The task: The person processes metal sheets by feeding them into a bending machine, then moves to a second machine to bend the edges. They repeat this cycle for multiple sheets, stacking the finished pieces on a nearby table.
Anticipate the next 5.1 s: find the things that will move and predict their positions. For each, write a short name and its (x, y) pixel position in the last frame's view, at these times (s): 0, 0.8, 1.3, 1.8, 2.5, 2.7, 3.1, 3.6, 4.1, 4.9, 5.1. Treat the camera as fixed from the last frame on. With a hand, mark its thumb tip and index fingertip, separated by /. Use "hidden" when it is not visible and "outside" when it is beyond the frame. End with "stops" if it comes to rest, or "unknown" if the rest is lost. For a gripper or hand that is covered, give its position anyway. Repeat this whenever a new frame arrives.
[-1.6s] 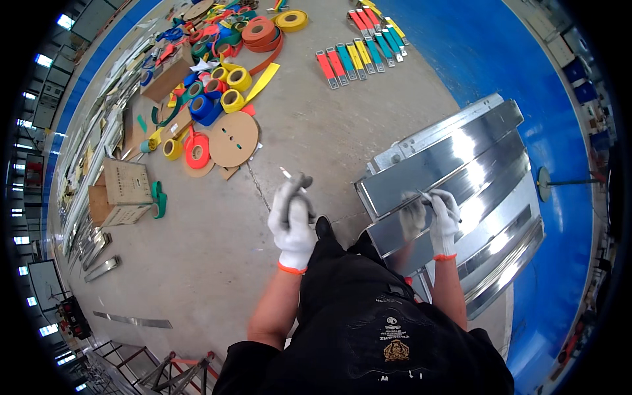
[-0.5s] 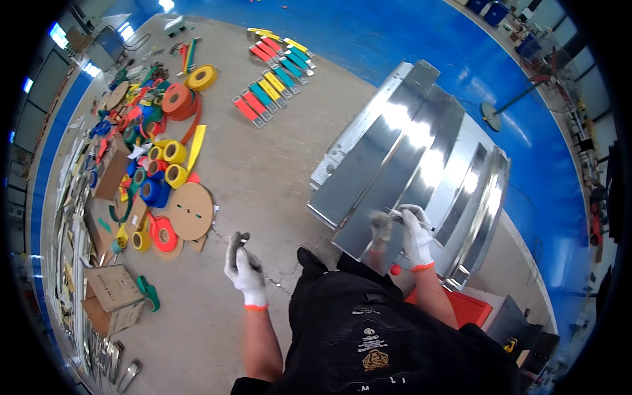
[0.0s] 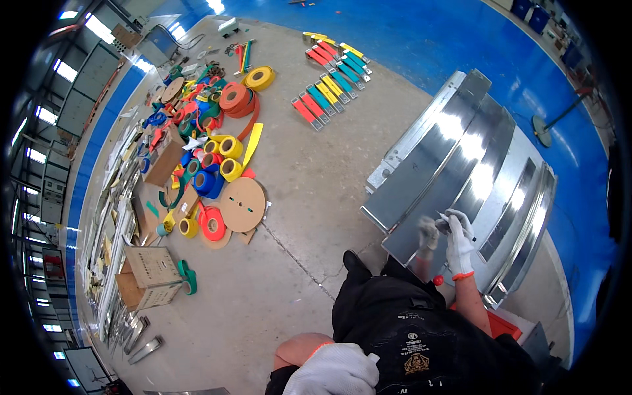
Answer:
marker pen: (452, 223) (452, 138) (457, 140) (465, 177) (439, 159) (439, 161) (441, 158) (443, 155) (447, 165) (431, 232) (416, 224)
long flanged steel strip: (434, 148) (434, 148) (441, 142) (444, 161) (450, 167) (450, 168) (451, 167) (454, 158) stops
left hand: outside (374, 227)/(353, 208) (393, 219)/(368, 205) (394, 221)/(368, 207) (409, 234)/(393, 219) (409, 234)/(393, 219) (408, 234)/(393, 220) (396, 215)/(367, 201) (395, 211)/(372, 207) (385, 210)/(366, 209) (394, 215)/(369, 210)
right hand: (453, 218)/(448, 213) (443, 133)/(442, 132) (450, 135)/(448, 134) (456, 169)/(452, 166) (426, 159)/(425, 159) (425, 161)/(424, 161) (427, 157)/(425, 157) (432, 152)/(430, 152) (436, 160)/(433, 158) (421, 229)/(430, 213) (406, 228)/(417, 207)

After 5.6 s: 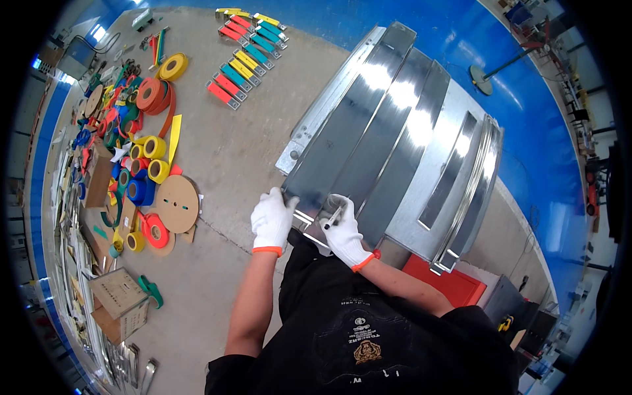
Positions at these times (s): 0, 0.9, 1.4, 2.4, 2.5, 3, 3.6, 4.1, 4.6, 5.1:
marker pen: (334, 216) (320, 211) (355, 223) (351, 133) (352, 134) (351, 128) (344, 153) (346, 195) (341, 195) (354, 206)
long flanged steel strip: (370, 125) (367, 128) (361, 127) (363, 121) (362, 120) (365, 118) (364, 130) (362, 129) (355, 121) (355, 127)
left hand: (296, 200)/(277, 198) (293, 195)/(278, 196) (319, 214)/(311, 213) (321, 214)/(313, 214) (321, 214)/(313, 214) (321, 213)/(313, 214) (255, 191)/(244, 186) (285, 189)/(281, 191) (308, 189)/(280, 185) (290, 199)/(278, 203)
right hand: (323, 217)/(332, 195) (310, 220)/(315, 197) (340, 222)/(349, 207) (338, 134)/(338, 134) (338, 135)/(337, 135) (340, 126)/(338, 124) (335, 151)/(331, 140) (343, 217)/(334, 197) (329, 210)/(329, 187) (343, 213)/(343, 194)

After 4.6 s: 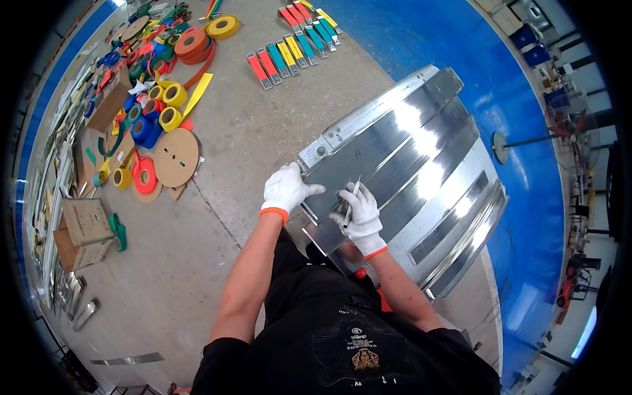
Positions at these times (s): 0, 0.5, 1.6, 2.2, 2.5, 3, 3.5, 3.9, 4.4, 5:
marker pen: (351, 205) (359, 220) (393, 252) (403, 257) (395, 243) (366, 203) (376, 211) (379, 163) (370, 156) (381, 149)
long flanged steel strip: (385, 143) (383, 148) (381, 138) (381, 138) (381, 138) (379, 147) (384, 156) (387, 154) (387, 153) (383, 140)
long flanged steel strip: (405, 168) (405, 168) (409, 174) (409, 184) stops
left hand: (321, 189)/(295, 175) (301, 192)/(286, 192) (312, 223)/(308, 224) (336, 248)/(329, 247) (304, 214)/(284, 202) (321, 196)/(297, 190) (333, 215)/(310, 203) stops
right hand: (334, 215)/(343, 194) (346, 224)/(354, 205) (377, 250)/(398, 239) (388, 253)/(409, 242) (385, 240)/(397, 225) (353, 203)/(366, 183) (366, 208)/(378, 190) (369, 158)/(364, 153) (363, 150)/(361, 152) (374, 145)/(373, 143)

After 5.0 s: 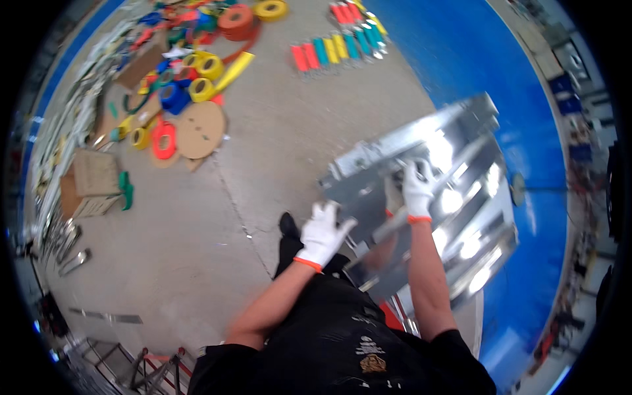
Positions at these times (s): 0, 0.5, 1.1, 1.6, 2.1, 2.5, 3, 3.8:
marker pen: (417, 170) (393, 215) (405, 223) (415, 230) (411, 277) (422, 275) (434, 273) (416, 249)
left hand: (352, 223)/(335, 207) (342, 215)/(333, 210) (344, 192)/(334, 186) (305, 178)/(304, 179) (344, 267)/(339, 267) (347, 256)/(347, 264) (353, 274)/(346, 274) (354, 268)/(348, 265)
right hand: (411, 165)/(410, 162) (387, 219)/(390, 195) (372, 224)/(373, 199) (399, 234)/(416, 217) (407, 272)/(418, 265) (391, 259)/(403, 247) (433, 263)/(434, 258) (413, 242)/(414, 240)

